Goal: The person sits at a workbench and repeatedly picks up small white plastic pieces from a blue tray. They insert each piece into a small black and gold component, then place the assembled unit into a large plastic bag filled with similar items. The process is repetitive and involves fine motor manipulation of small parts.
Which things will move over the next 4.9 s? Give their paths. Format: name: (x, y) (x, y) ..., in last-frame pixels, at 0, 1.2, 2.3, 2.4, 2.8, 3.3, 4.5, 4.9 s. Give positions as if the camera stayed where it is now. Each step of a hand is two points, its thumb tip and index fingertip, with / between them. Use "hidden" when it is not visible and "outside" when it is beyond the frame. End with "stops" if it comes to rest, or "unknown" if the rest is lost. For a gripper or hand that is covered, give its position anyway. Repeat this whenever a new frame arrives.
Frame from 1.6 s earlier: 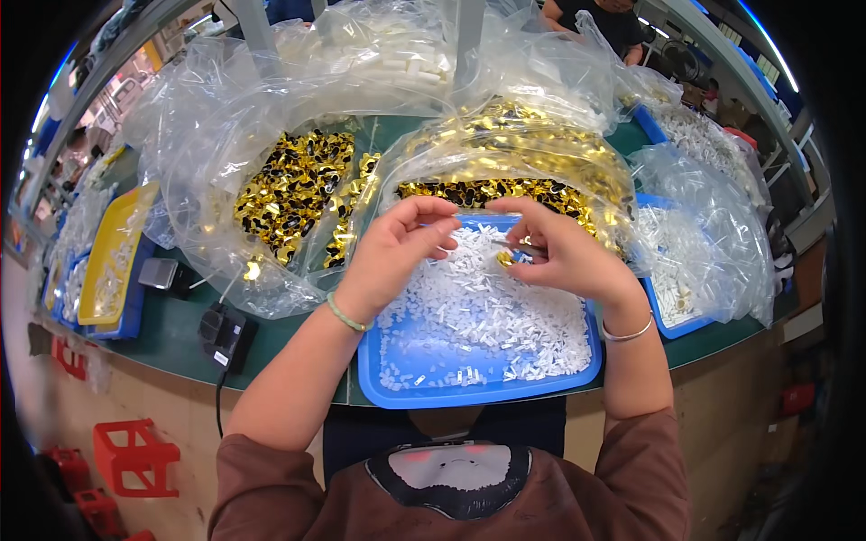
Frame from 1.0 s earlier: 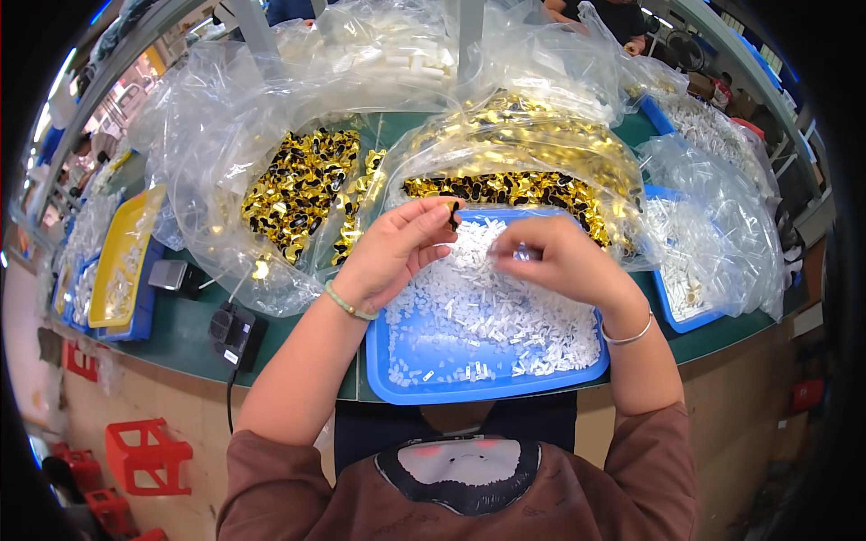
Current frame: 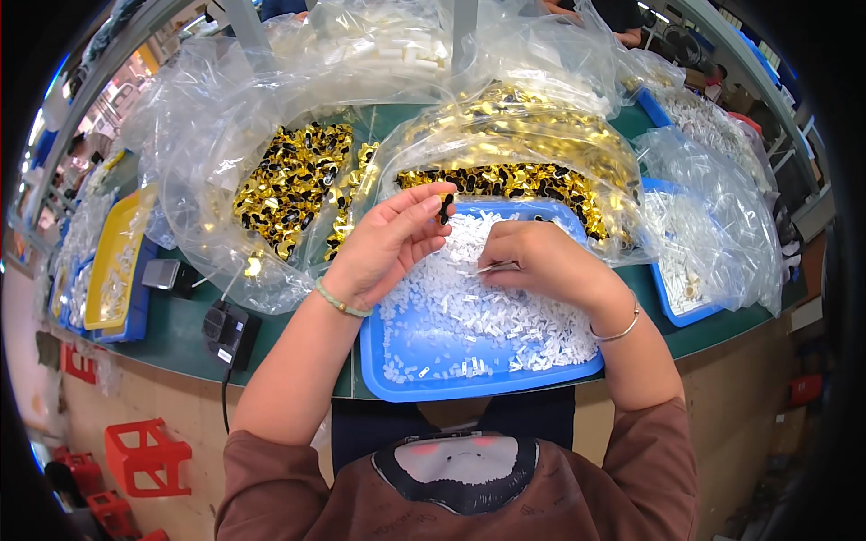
metal tweezers: (498, 268) (498, 226) (499, 232) stops
small black and gold component: (445, 207) (469, 239) stops
left hand: (431, 202)/(448, 188) (462, 235)/(477, 222) (458, 229)/(479, 219) (459, 231)/(479, 221) (458, 231)/(477, 221) (459, 231)/(478, 218) (466, 249)/(484, 237) (465, 246)/(486, 234)
right hand: (494, 277)/(491, 265) (494, 232)/(496, 224) (485, 242)/(489, 231) (485, 244)/(490, 233) (485, 245)/(490, 234) (482, 245)/(491, 231) (478, 257)/(480, 238) (480, 252)/(483, 235)

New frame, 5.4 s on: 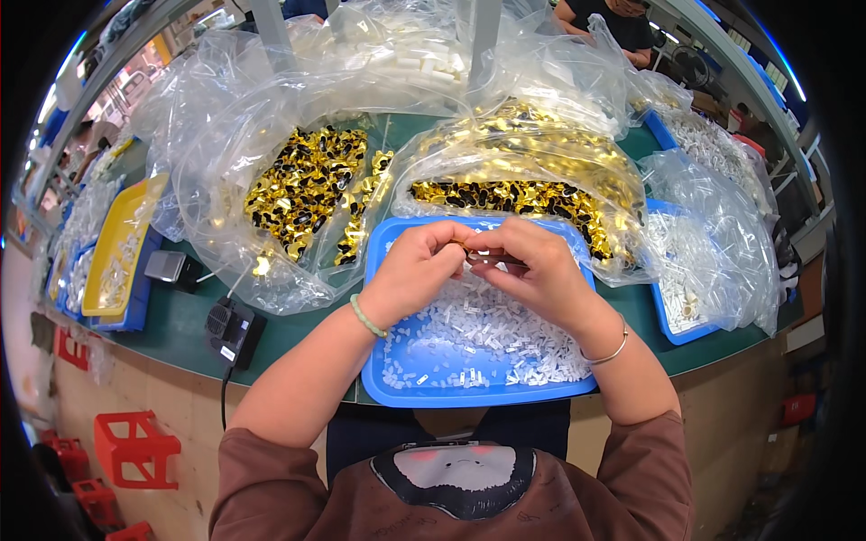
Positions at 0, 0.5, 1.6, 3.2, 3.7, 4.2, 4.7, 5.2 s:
metal tweezers: (498, 258) (542, 219) (521, 228) (526, 233) (528, 227) (529, 243) (525, 243) (524, 229)
small black and gold component: (471, 254) (464, 239) (463, 232) (473, 236) stops
left hand: (462, 250)/(481, 248) (456, 235)/(478, 222) (452, 226)/(470, 217) (458, 225)/(474, 219) (475, 246)/(477, 230) (475, 246)/(478, 232) (472, 246)/(476, 230) (471, 239)/(475, 222)
right hand: (484, 271)/(475, 247) (527, 216)/(508, 208) (509, 232)/(510, 218) (500, 250)/(498, 241) (505, 238)/(504, 231) (506, 235)/(501, 227) (502, 237)/(499, 227) (501, 235)/(494, 225)

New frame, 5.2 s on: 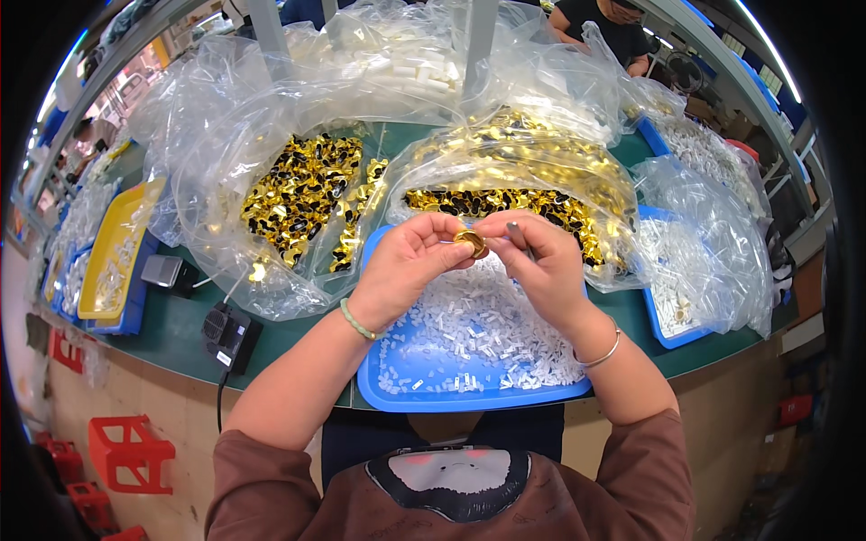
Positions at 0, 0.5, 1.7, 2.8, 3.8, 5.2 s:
metal tweezers: (516, 237) (517, 238) (531, 228) (511, 256) (504, 276) (501, 255)
small black and gold component: hidden hidden hidden (485, 263) (458, 237) (471, 252)
left hand: (463, 247)/(468, 230) (464, 249)/(464, 227) (301, 174)/(330, 165) (477, 275)/(490, 249) (445, 226)/(463, 222) (457, 242)/(477, 241)
right hand: (493, 242)/(486, 232) (493, 245)/(484, 231) (522, 237)/(520, 225) (501, 274)/(499, 261) (493, 291)/(488, 280) (480, 260)/(488, 255)

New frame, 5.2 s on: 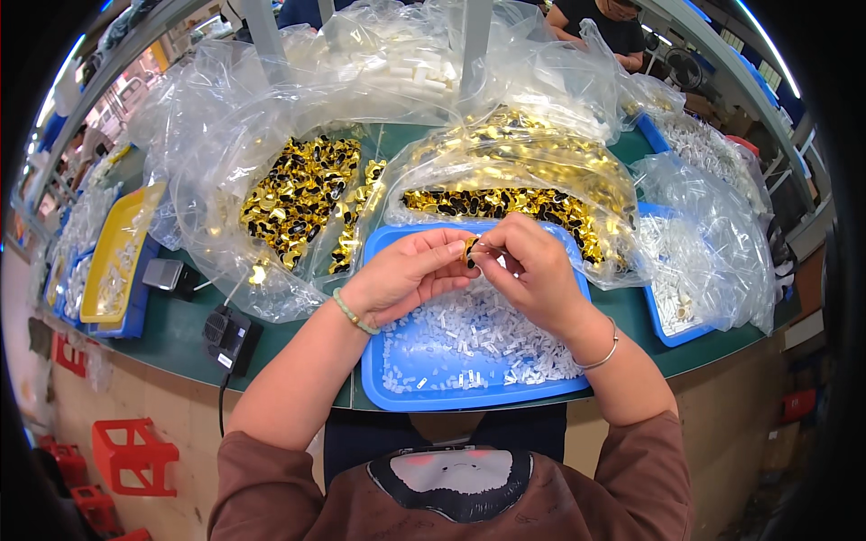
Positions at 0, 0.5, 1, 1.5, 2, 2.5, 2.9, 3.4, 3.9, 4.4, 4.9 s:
metal tweezers: (501, 254) (505, 261) (504, 254) (500, 259) (495, 267) (498, 264) (529, 228) (521, 236) (495, 267) stops
small black and gold component: (471, 252) (475, 252) (473, 252) (471, 258) (466, 263) (465, 260) (454, 245) (449, 238) (450, 244) stops
left hand: (456, 242)/(477, 240) (456, 245)/(476, 240) (461, 251)/(474, 240) (465, 260)/(478, 248) (467, 266)/(484, 254) (456, 261)/(474, 251) (449, 245)/(467, 232) (444, 241)/(458, 225) stops
right hand: (480, 260)/(488, 254) (483, 265)/(483, 242) (487, 260)/(475, 239) (481, 269)/(472, 247) (479, 276)/(475, 257) (481, 271)/(471, 253) (511, 231)/(504, 226) (511, 241)/(512, 228) (483, 273)/(484, 263) stops

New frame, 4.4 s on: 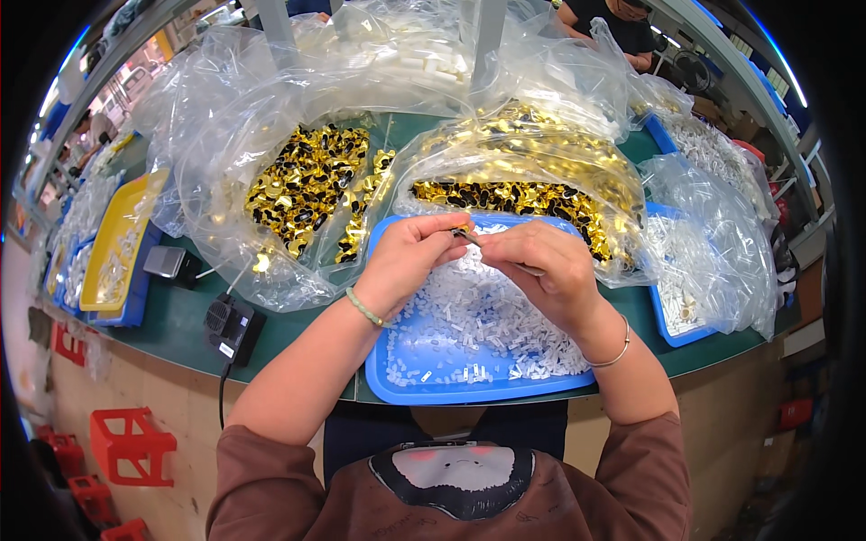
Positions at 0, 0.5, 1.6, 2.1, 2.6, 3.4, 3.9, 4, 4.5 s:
metal tweezers: (507, 260) (509, 260) (510, 260) (513, 262) (506, 267) (494, 297) (513, 271) (522, 245) (522, 248)
small black and gold component: (460, 234) (462, 237) (463, 238) (460, 237) (463, 238) (460, 219) (465, 229) (470, 236) (477, 245)
left hand: (454, 232)/(467, 219) (454, 234)/(467, 221) (456, 235)/(470, 226) (454, 233)/(466, 224) (457, 235)/(468, 227) (451, 211)/(466, 211) (456, 219)/(471, 214) (461, 224)/(477, 219) (470, 235)/(485, 232)
right hand: (491, 261)/(491, 251) (490, 262)/(489, 254) (492, 263)/(492, 252) (497, 266)/(499, 257) (492, 264)/(492, 258) (496, 311)/(498, 301) (502, 282)/(504, 272) (503, 266)/(506, 256) (502, 254)/(504, 247)

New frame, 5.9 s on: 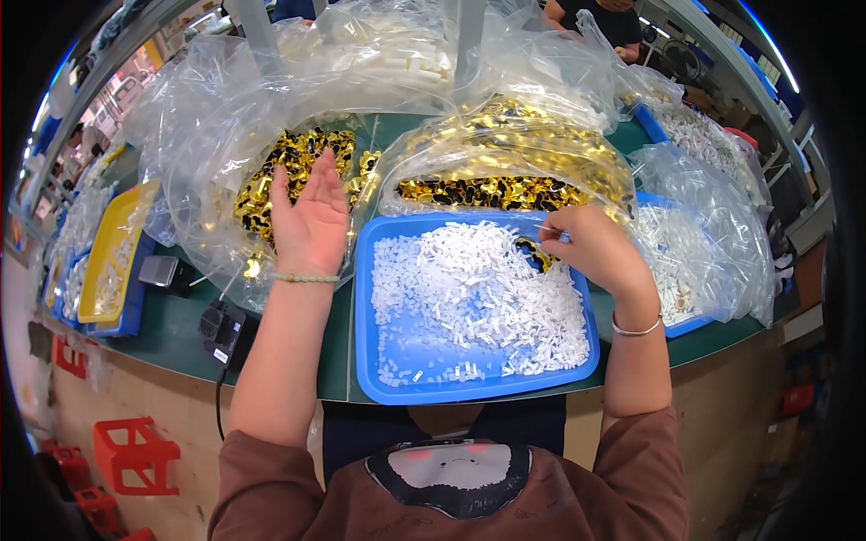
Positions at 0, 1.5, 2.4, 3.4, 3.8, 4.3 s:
metal tweezers: (549, 229) (500, 237) (495, 271) (508, 238) (513, 239) (501, 251)
small black and gold component: hidden (472, 237) (452, 216) (469, 241) (463, 238) (466, 246)
small white plastic piece: hidden hidden hidden (477, 234) (472, 240) (466, 253)
left hand: (286, 164)/(323, 151) (456, 238)/(466, 221) (437, 215)/(451, 195) (461, 243)/(472, 218) (452, 232)/(472, 217) (457, 237)/(478, 224)
right hand: (548, 242)/(547, 233) (488, 242)/(485, 222) (487, 282)/(481, 268) (488, 251)/(487, 246) (489, 250)/(492, 242) (481, 259)/(486, 249)

